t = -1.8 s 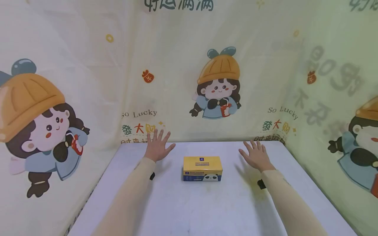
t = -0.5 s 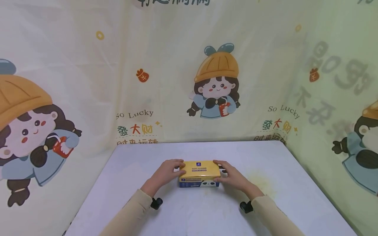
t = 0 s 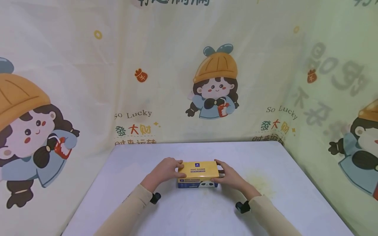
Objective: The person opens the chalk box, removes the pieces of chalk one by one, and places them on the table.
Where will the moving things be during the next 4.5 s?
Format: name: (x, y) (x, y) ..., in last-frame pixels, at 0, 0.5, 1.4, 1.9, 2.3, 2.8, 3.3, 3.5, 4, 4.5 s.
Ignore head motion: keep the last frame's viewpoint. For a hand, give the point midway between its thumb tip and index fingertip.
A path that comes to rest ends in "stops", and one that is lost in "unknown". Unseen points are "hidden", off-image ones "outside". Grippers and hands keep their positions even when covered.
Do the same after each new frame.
left hand: (185, 174) (186, 176) (187, 173) (181, 162) (180, 152) (183, 159) (185, 165) (185, 164) (183, 161) (177, 161)
right hand: (212, 171) (211, 173) (212, 172) (212, 172) (212, 171) (212, 171) (212, 171) (212, 170) (215, 162) (223, 158)

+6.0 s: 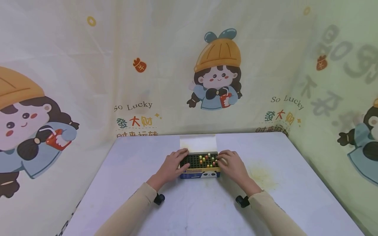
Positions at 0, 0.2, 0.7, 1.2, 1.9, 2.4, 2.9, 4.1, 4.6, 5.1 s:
yellow chalk stick: hidden (217, 161) (216, 161) (216, 159) (218, 155) (219, 155) (218, 153) (250, 158) (257, 164) (257, 164)
right hand: (217, 162) (216, 164) (215, 164) (214, 163) (215, 157) (216, 158) (220, 149) (251, 159) (258, 163) (259, 164)

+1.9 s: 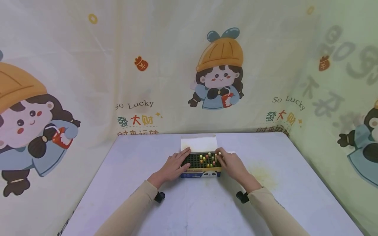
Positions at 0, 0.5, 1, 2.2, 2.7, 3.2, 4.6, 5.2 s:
yellow chalk stick: (220, 155) (220, 155) (219, 153) (251, 159) (258, 164) stops
right hand: (216, 157) (217, 157) (221, 149) (252, 159) (259, 163) (260, 165) (253, 146) (221, 154)

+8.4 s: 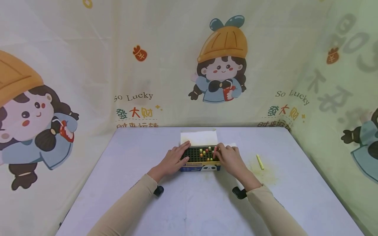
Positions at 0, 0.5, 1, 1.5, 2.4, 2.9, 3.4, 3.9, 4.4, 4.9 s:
pink chalk stick: (215, 152) (221, 146) (240, 141) (257, 146) (260, 160) (259, 159) (260, 159) (260, 159) (261, 160) (262, 162)
right hand: (216, 154) (222, 144) (241, 138) (259, 144) (261, 159) (262, 161) (264, 161) (264, 159) (250, 143) (214, 150)

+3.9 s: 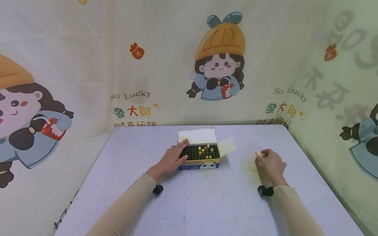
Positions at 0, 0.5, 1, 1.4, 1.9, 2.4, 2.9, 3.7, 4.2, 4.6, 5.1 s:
olive-yellow chalk stick: (212, 150) (212, 150) (212, 150) (212, 150) (212, 148) (213, 146) (212, 147) (222, 143) (242, 144) (255, 149) (257, 156)
right hand: (262, 157) (249, 141) (213, 148) (212, 151) (212, 151) (213, 146) (212, 149) (222, 142) (244, 141) (256, 147) (259, 155)

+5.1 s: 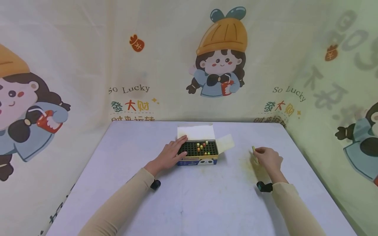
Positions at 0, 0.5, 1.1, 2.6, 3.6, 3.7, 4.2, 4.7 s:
right hand: (257, 153) (258, 156) (261, 155) (208, 156) stops

